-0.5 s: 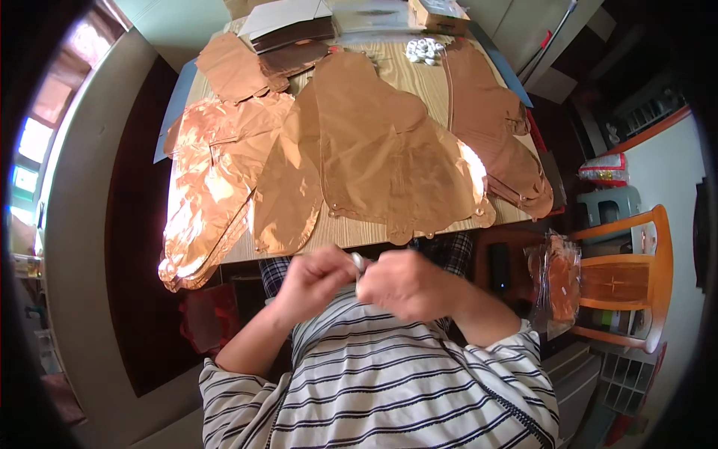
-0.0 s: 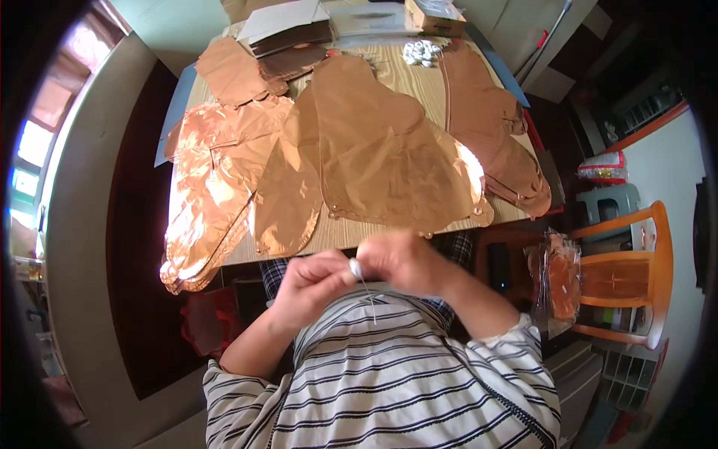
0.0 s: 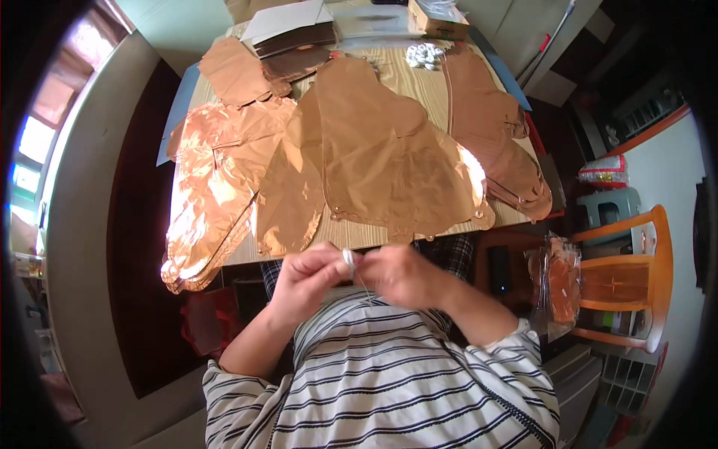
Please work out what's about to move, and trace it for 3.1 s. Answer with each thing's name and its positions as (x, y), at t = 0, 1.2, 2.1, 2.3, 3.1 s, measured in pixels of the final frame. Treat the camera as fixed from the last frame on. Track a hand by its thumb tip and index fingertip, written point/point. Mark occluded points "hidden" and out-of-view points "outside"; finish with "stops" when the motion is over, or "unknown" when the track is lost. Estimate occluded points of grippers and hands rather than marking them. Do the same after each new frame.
small white ribbon coil: (349, 263) (354, 272) (367, 296) (376, 282) hidden
left hand: (350, 271)/(362, 266) (346, 275)/(357, 278) (358, 296)/(365, 297) (359, 275)/(370, 272) (334, 264)/(344, 261)
right hand: (361, 272)/(366, 272) (361, 277)/(362, 277) (374, 302)/(373, 290) (382, 282)/(387, 272) (426, 64)/(428, 64)

